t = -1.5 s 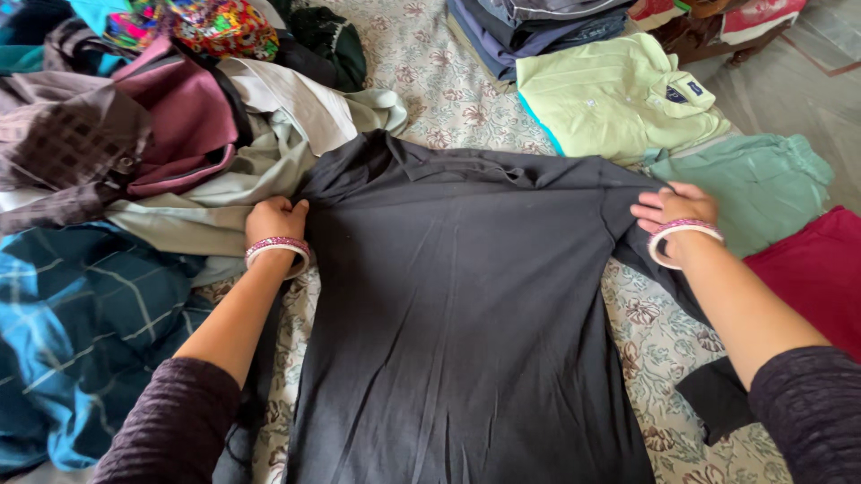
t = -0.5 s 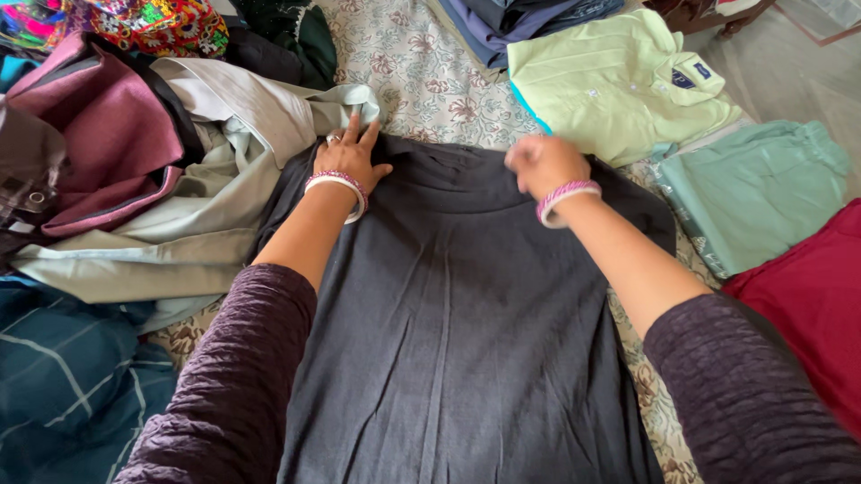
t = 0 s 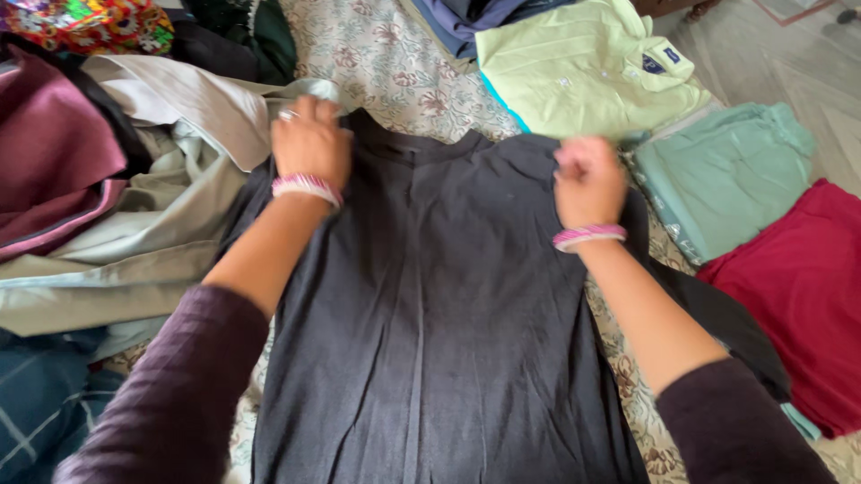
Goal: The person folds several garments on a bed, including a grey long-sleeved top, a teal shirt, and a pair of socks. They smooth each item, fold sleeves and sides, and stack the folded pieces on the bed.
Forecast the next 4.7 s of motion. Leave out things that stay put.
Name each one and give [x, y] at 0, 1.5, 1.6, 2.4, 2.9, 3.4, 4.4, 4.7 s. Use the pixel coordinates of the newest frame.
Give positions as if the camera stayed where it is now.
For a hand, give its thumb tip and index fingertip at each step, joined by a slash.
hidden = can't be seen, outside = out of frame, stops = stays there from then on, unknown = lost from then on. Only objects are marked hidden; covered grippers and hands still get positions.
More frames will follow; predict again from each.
dark grey long-sleeved top: [437, 309] [457, 362] [457, 362] [449, 341] [441, 401] [436, 377] [435, 364] [440, 393]
left hand: [347, 132]/[331, 110] [468, 316]/[439, 259] [461, 311]/[420, 257] [461, 402]/[431, 330] [491, 344]/[504, 347] [383, 361]/[376, 349] [365, 367]/[345, 334] [309, 476]/[243, 448]
right hand: [564, 153]/[568, 146] [535, 399]/[548, 346] [565, 381]/[589, 334] [724, 352]/[735, 344] [581, 392]/[544, 341] [564, 375]/[581, 320] [660, 302]/[662, 295] outside/[612, 455]

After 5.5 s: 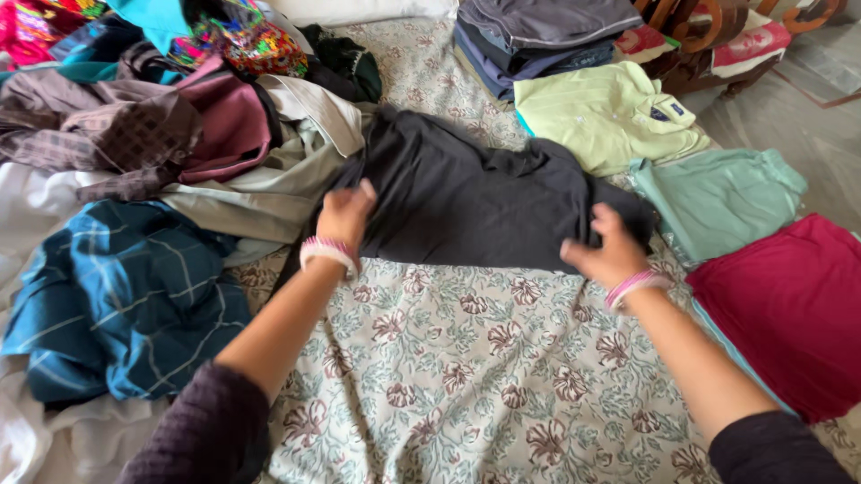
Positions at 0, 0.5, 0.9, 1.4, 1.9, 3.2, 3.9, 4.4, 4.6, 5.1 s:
dark grey long-sleeved top: [471, 202] [468, 201] [466, 203] [469, 203] [473, 194] [478, 363] [487, 341] [484, 339] [483, 340] [495, 338]
left hand: [371, 186]/[349, 196] [346, 230]/[335, 225] [339, 231]/[338, 234] [343, 241]/[336, 236] [329, 217]/[326, 228] [295, 282]/[281, 277] [367, 250]/[354, 251] [351, 256]/[338, 245] [414, 284]/[404, 258] [410, 286]/[377, 253]
right hand: [571, 247]/[596, 212] [611, 274]/[617, 254] [680, 257]/[703, 237] [699, 245]/[709, 234] [622, 243]/[620, 243] [619, 304]/[651, 281] [621, 251]/[616, 256] [622, 247]/[641, 235] [554, 294]/[561, 269] [667, 306]/[682, 298]

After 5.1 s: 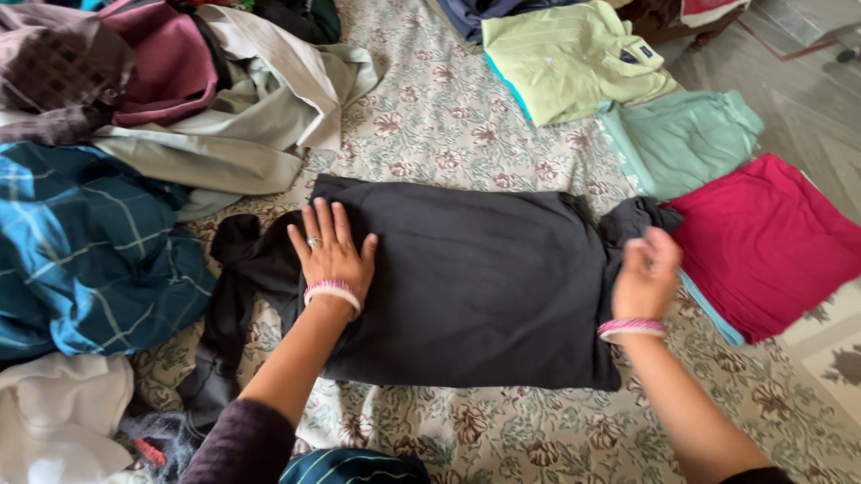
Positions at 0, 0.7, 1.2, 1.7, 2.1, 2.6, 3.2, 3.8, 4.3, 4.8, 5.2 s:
dark grey long-sleeved top: [464, 285] [454, 277] [459, 279] [435, 282] [455, 282] [442, 286] [439, 279] [442, 280] [441, 282] [439, 282] [448, 280]
left hand: [374, 237]/[338, 203] [460, 262]/[446, 215] [406, 197]/[446, 208] [382, 220]/[374, 232] [368, 226]/[323, 183] [342, 212]/[343, 194] [318, 265]/[298, 220] [290, 196]/[274, 205] [270, 220]/[261, 213] [361, 196]/[361, 192] [538, 263]/[546, 258]
right hand: [633, 245]/[648, 236] [761, 242]/[753, 237] [542, 275]/[596, 197] [557, 299]/[567, 277] [583, 309]/[568, 271] [569, 314]/[551, 243] [575, 317]/[547, 241] [575, 320]/[541, 250] [558, 312]/[565, 305] [506, 288]/[521, 229] [556, 250]/[553, 234]

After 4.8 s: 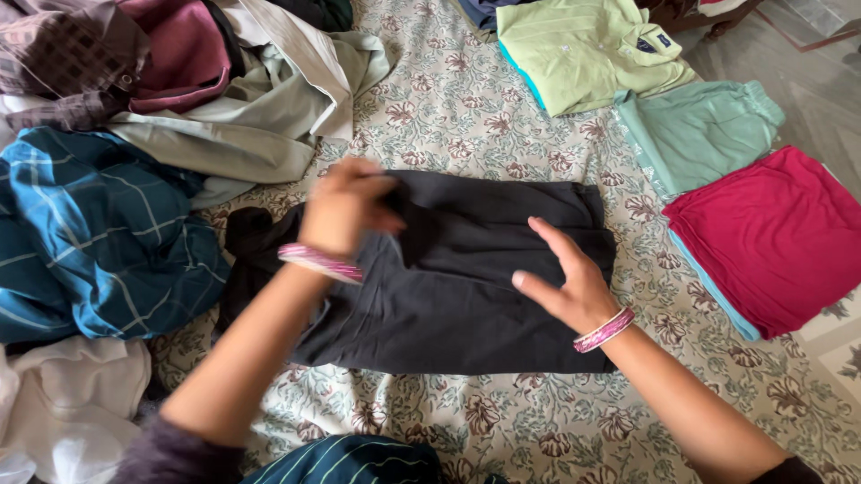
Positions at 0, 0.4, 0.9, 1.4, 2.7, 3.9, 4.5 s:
dark grey long-sleeved top: [455, 272] [463, 271] [456, 272] [460, 267] [464, 279] [477, 278] [459, 271]
left hand: [380, 183]/[380, 180] [556, 254]/[563, 249] [288, 278]/[237, 248] [281, 223]/[261, 199] [355, 211]/[359, 206] [378, 180]/[412, 215] [341, 236]/[300, 212]
right hand: [521, 279]/[538, 221] [571, 243]/[567, 228] [501, 290]/[499, 268] [477, 270]/[479, 251] [660, 251]/[681, 244] [489, 256]/[499, 190] [577, 270]/[607, 238]

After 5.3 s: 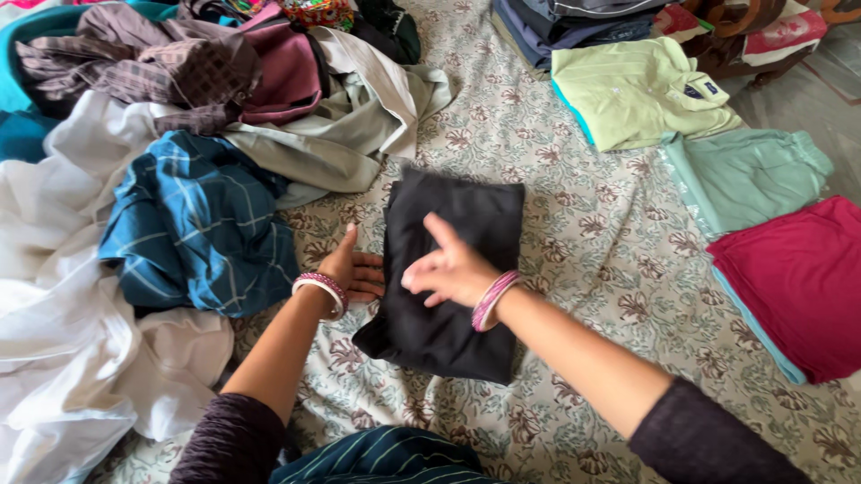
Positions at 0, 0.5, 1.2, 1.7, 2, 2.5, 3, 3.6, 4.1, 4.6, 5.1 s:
dark grey long-sleeved top: [451, 276] [440, 272] [440, 273] [447, 272] [446, 272] [447, 244] [605, 237] outside outside [816, 277] [828, 291]
left hand: [353, 224]/[383, 264] [411, 253]/[379, 249] [448, 354]/[444, 324] [444, 384]/[441, 367] [413, 287]/[394, 255] [428, 258]/[434, 275] [483, 265]/[426, 238] [772, 217]/[769, 221] [848, 255]/[799, 255] [820, 302]/[773, 303] [795, 304]/[738, 296]
right hand: [415, 277]/[425, 228] [493, 263]/[514, 228] [466, 234]/[470, 214] [469, 194]/[472, 191] [433, 214]/[429, 179] [412, 336]/[438, 259] [663, 168]/[641, 173] outside outside outside outside

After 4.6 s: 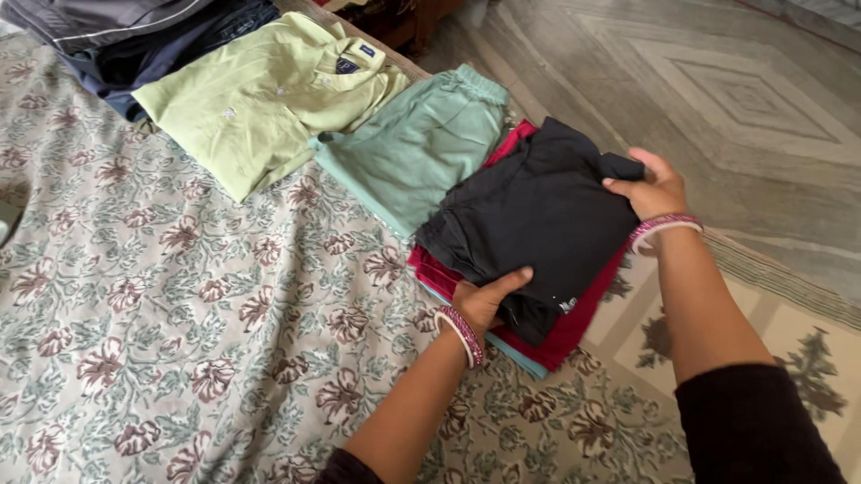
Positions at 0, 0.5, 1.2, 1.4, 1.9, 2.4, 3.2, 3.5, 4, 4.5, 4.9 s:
dark grey long-sleeved top: [531, 229] [529, 253] [534, 241] [534, 241] [534, 241] [534, 241] hidden hidden hidden hidden hidden
left hand: [523, 271]/[510, 273] [504, 285]/[466, 293] [481, 316]/[458, 231] [430, 327]/[404, 250] outside outside outside outside outside outside outside
right hand: [608, 183]/[629, 153] [553, 174]/[582, 137] [518, 193]/[551, 172] [505, 218]/[550, 186] [331, 346]/[367, 280] outside outside outside outside outside outside

